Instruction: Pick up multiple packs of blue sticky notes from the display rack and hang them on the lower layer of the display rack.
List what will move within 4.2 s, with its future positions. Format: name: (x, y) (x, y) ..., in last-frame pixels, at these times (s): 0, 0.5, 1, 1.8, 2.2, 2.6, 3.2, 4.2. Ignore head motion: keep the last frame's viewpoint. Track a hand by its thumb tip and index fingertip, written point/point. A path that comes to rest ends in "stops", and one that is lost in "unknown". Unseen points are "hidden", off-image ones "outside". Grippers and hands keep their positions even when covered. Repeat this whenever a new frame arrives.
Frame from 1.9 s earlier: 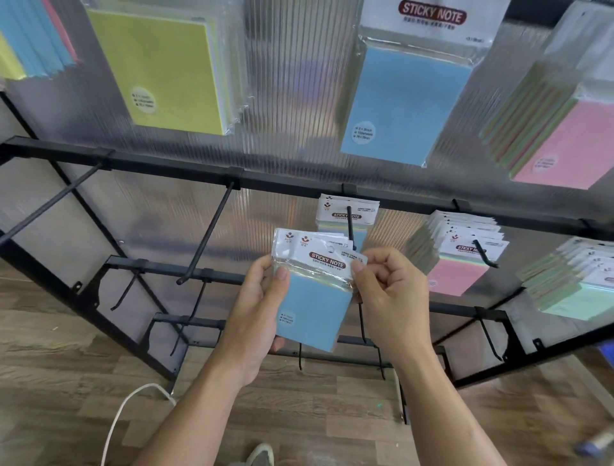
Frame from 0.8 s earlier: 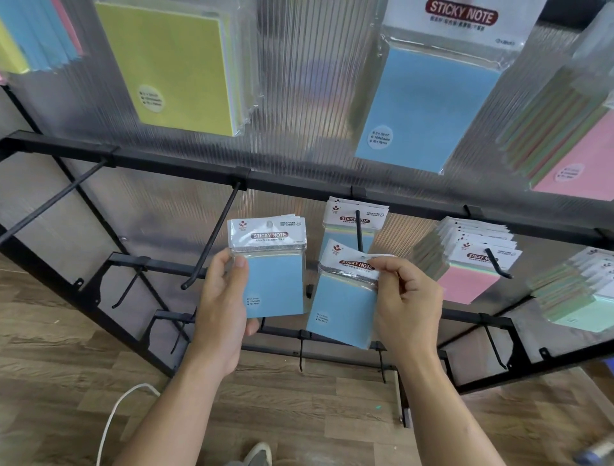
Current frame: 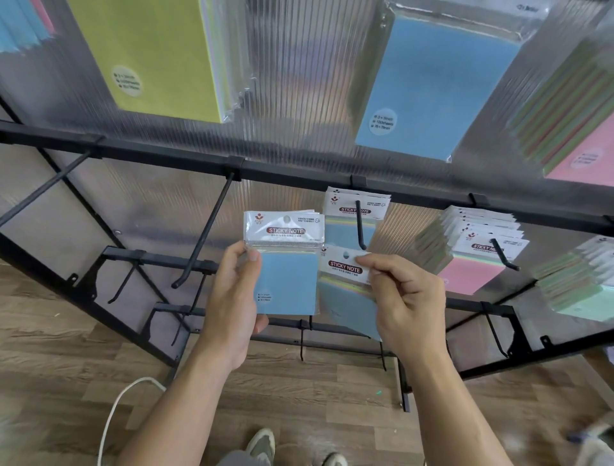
blue sticky note pack: (349, 291) (355, 287) (352, 233) (360, 214) stops
blue sticky note pack: (284, 264) (292, 270) (298, 268) (329, 282) (348, 286) (345, 287) (349, 246) (362, 225)
blue sticky note pack: hidden hidden hidden (292, 237) (282, 253) (285, 248) (289, 248) (346, 281)
left hand: (255, 250)/(268, 245) (263, 256)/(278, 251) (268, 251)/(282, 246) (293, 252)/(300, 249) (261, 245)/(270, 237) (261, 241)/(271, 235) (264, 242)/(273, 235) (302, 258)/(314, 258)
right hand: (379, 270)/(357, 258) (390, 261)/(371, 244) (380, 232)/(372, 204) (361, 248)/(357, 238) (378, 250)/(392, 235) (378, 261)/(368, 261) (377, 242)/(361, 222) (374, 248)/(374, 249)

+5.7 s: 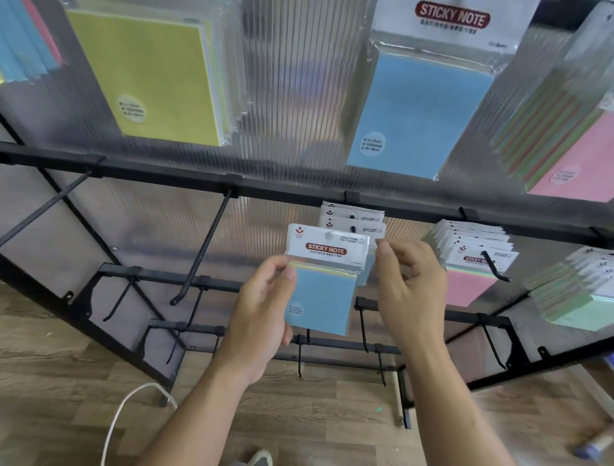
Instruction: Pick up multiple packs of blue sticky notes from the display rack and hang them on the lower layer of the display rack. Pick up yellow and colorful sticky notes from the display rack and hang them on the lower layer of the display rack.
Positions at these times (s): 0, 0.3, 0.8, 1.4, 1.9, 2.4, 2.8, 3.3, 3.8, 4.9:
blue sticky note pack: (322, 280) (347, 306) (346, 293) (353, 255) (361, 295) hidden hidden hidden hidden hidden
left hand: (296, 268)/(308, 268) (319, 286)/(335, 300) (320, 270)/(332, 286) (328, 244)/(313, 247) (160, 382)/(132, 375) outside outside unknown
right hand: (382, 243)/(370, 243) (375, 268)/(373, 282) (373, 253)/(370, 271) (380, 227)/(381, 231) (207, 362)/(191, 317) outside outside outside unknown

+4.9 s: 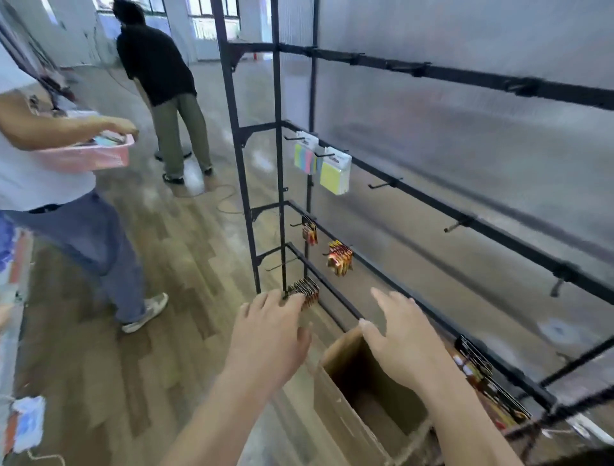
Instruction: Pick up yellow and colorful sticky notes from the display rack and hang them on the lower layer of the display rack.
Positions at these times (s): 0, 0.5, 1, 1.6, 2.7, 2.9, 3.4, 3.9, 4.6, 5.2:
yellow sticky note pack: (333, 172) (333, 172) (333, 172) (334, 171) (308, 166) (300, 160) (306, 211) (426, 414) hidden hidden
multicolor striped sticky note pack: (304, 155) (304, 155) (304, 155) (305, 153) (280, 154) (269, 148) (296, 201) (411, 344) hidden hidden
bunch of striped sticky note packs: hidden (313, 154) (313, 154) (313, 153) (295, 138) (286, 130) (319, 183) hidden hidden hidden
left hand: (308, 318)/(307, 292) (289, 202)/(289, 196) (305, 170)/(303, 166) (303, 157)/(301, 147) (277, 151)/(287, 150) (263, 145)/(278, 148) (291, 193)/(307, 198) (411, 343)/(427, 344) unknown
right hand: (362, 314)/(371, 279) (323, 207)/(344, 191) (324, 185)/(340, 173) (325, 183)/(331, 169) (302, 172)/(313, 161) (293, 167)/(301, 154) (292, 214)/(311, 209) (407, 423)/(422, 412) unknown

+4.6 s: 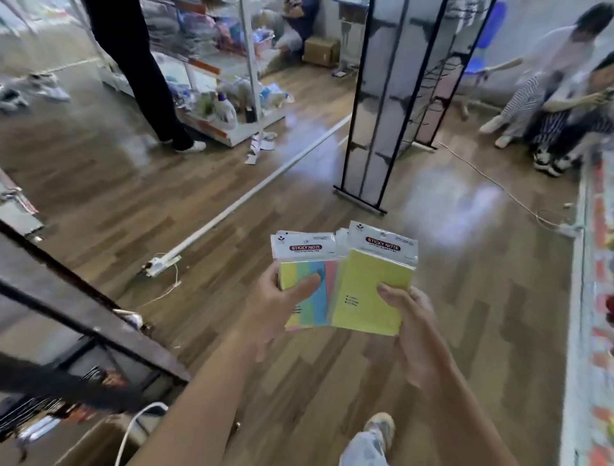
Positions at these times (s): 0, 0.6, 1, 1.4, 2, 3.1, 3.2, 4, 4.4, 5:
yellow sticky note pack: (375, 280) (504, 116) (524, 47) (530, 26) (521, 9) outside outside (492, 7) (471, 8) outside
yellow sticky note pack: hidden hidden hidden hidden (503, 25) (482, 39) (484, 38) (487, 27) stops
multicolor striped sticky note pack: (306, 281) (445, 143) (470, 84) (487, 57) (493, 32) (478, 42) (479, 40) (484, 28) (481, 24) (477, 32)
left hand: (319, 279)/(314, 263) (461, 134)/(441, 142) (488, 74)/(471, 89) (498, 50)/(487, 63) (508, 19)/(487, 42) (477, 40)/(465, 50) (479, 37)/(465, 51) (491, 24)/(464, 44) (486, 17)/(461, 39) (475, 33)/(467, 39)
right hand: (377, 291)/(361, 281) (487, 131)/(480, 136) (514, 67)/(505, 74) (515, 45)/(515, 48) (509, 24)/(506, 27) (495, 18)/(493, 3) (494, 19)/(493, 5) (474, 25)/(469, 16) (458, 23)/(451, 12) (479, 23)/(478, 26)

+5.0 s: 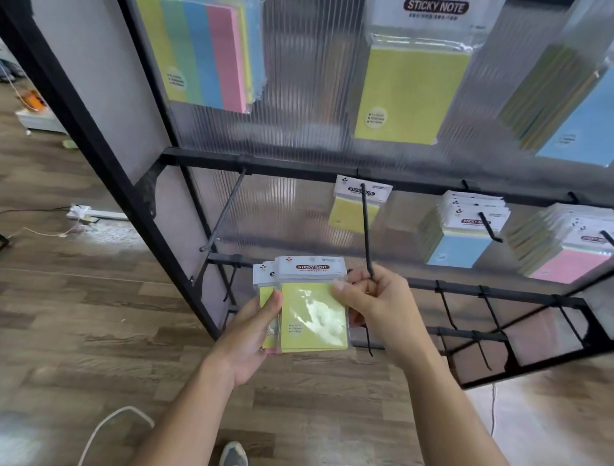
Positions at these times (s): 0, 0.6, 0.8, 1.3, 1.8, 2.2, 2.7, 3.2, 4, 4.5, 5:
yellow sticky note pack: (313, 305) (341, 336) (350, 344) (362, 320) (361, 283) (353, 234) (356, 206) stops
yellow sticky note pack: hidden (291, 329) (295, 334) (304, 332) (293, 320) (288, 293) (295, 298) (326, 326) (372, 328) (357, 266) (351, 233)
yellow sticky note pack: hidden hidden hidden hidden hidden hidden hidden (282, 314) (306, 312) (287, 300) (293, 285)
multicolor striped sticky note pack: (266, 300) (269, 316) (269, 319) (259, 319) (248, 314) (246, 292) (255, 295) (264, 303) (267, 304) (243, 296) (250, 284)
left hand: (280, 294)/(297, 289) (286, 310)/(300, 303) (287, 313)/(301, 307) (278, 314)/(286, 306) (267, 310)/(278, 304) (265, 286)/(275, 279) (271, 287)/(282, 281) (286, 298)/(295, 289) (291, 293)/(296, 281) (266, 290)/(276, 283) (271, 276)/(279, 271)
right hand: (334, 284)/(346, 288) (360, 323)/(379, 299) (367, 329)/(374, 292) (381, 308)/(383, 282) (381, 276)/(373, 251) (376, 242)/(372, 209) (328, 276)/(331, 270) (343, 306)/(359, 286) (385, 301)/(383, 282) (379, 261)/(372, 235) (370, 255)/(373, 212)

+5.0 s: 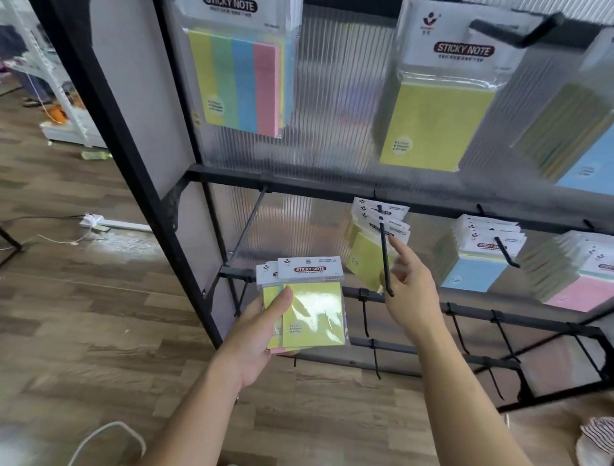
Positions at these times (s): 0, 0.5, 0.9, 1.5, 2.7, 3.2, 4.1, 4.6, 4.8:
yellow sticky note pack: (372, 254) (380, 243) (380, 243) (380, 243) (380, 243) (380, 243) hidden hidden hidden
yellow sticky note pack: (313, 303) (330, 319) (341, 334) (379, 348) (369, 261) (374, 252) stops
multicolor striped sticky note pack: (269, 300) (288, 309) (294, 320) (314, 330) (282, 320) (271, 317) (216, 320) (227, 308) (230, 300)
bunch of striped sticky note packs: hidden hidden hidden hidden (295, 319) (278, 316) (179, 345) (147, 334) (150, 334)
left hand: (292, 293)/(296, 287) (310, 307)/(316, 300) (312, 309)/(324, 308) (318, 317)/(321, 311) (278, 303)/(284, 296) (268, 303)/(277, 294) (157, 314)/(194, 309) (111, 313)/(147, 306) (113, 312)/(148, 306)
right hand: (386, 275)/(390, 233) (349, 298)/(353, 307) (355, 319)/(365, 309) (398, 328)/(425, 297) (383, 280)/(383, 246) (321, 286)/(321, 283) (246, 301)/(242, 285) (251, 290)/(237, 269) (251, 284)/(241, 262)

